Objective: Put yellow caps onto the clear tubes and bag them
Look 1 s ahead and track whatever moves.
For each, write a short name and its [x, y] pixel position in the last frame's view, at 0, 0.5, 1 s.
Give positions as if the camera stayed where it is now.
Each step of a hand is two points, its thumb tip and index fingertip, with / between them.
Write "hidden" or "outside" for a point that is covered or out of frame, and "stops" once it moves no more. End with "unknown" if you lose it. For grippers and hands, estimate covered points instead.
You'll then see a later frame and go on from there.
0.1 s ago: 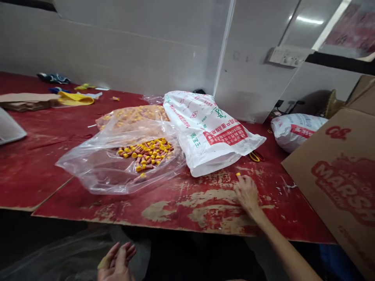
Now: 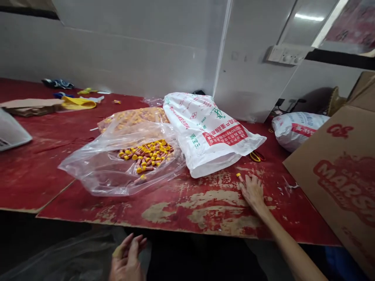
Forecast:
left hand: [140, 237]/[133, 236] [187, 230]/[186, 227] [200, 220]/[200, 220]
right hand: [241, 183]/[243, 178] [230, 196]/[232, 203] [227, 198]/[230, 204]

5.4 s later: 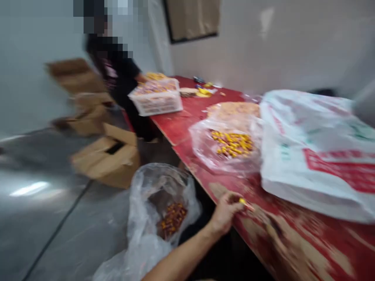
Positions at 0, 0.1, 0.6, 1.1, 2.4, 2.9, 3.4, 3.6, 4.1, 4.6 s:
clear tube with yellow cap: [247, 205] [251, 209] [257, 218] [274, 233] hidden hidden [318, 230] stops
clear tube with yellow cap: hidden hidden hidden hidden [231, 172] [245, 194] [263, 226] [265, 230] [274, 225] [281, 221]
left hand: [252, 208]/[246, 203] [252, 207]/[246, 201] [255, 214]/[254, 209] [262, 225]/[268, 220] [235, 171]/[237, 168] unknown

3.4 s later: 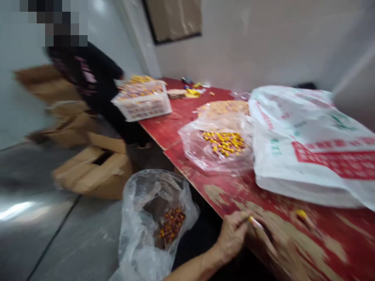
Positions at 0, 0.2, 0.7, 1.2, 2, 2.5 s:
clear tube with yellow cap: [257, 224] [260, 228] [268, 222] [275, 216] hidden hidden
left hand: [256, 226]/[262, 222] [252, 225]/[257, 214] [242, 207]/[248, 201] [217, 150]/[221, 146] [219, 158]/[218, 158] [230, 174]/[233, 170]
right hand: [248, 218]/[247, 210] [258, 227]/[252, 223] [272, 219]/[273, 227] [278, 220]/[275, 213] unknown

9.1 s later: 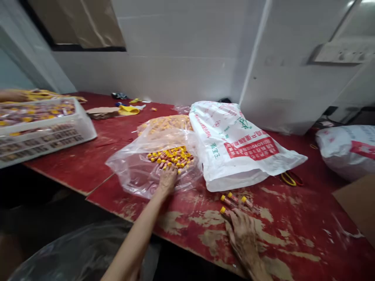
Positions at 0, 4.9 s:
left hand: [176, 173]/[181, 172] [173, 201]/[174, 191]

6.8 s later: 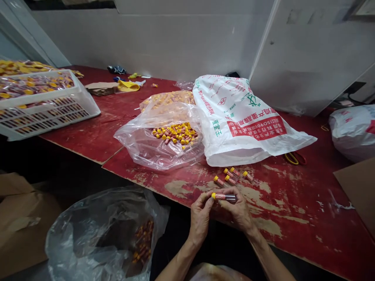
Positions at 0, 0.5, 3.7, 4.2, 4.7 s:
left hand: [214, 197]/[216, 193] [215, 196]/[221, 194] [184, 159]/[183, 157] [183, 160]/[183, 155] [175, 154]/[179, 149]
right hand: [220, 202]/[223, 196] [215, 200]/[214, 198] unknown

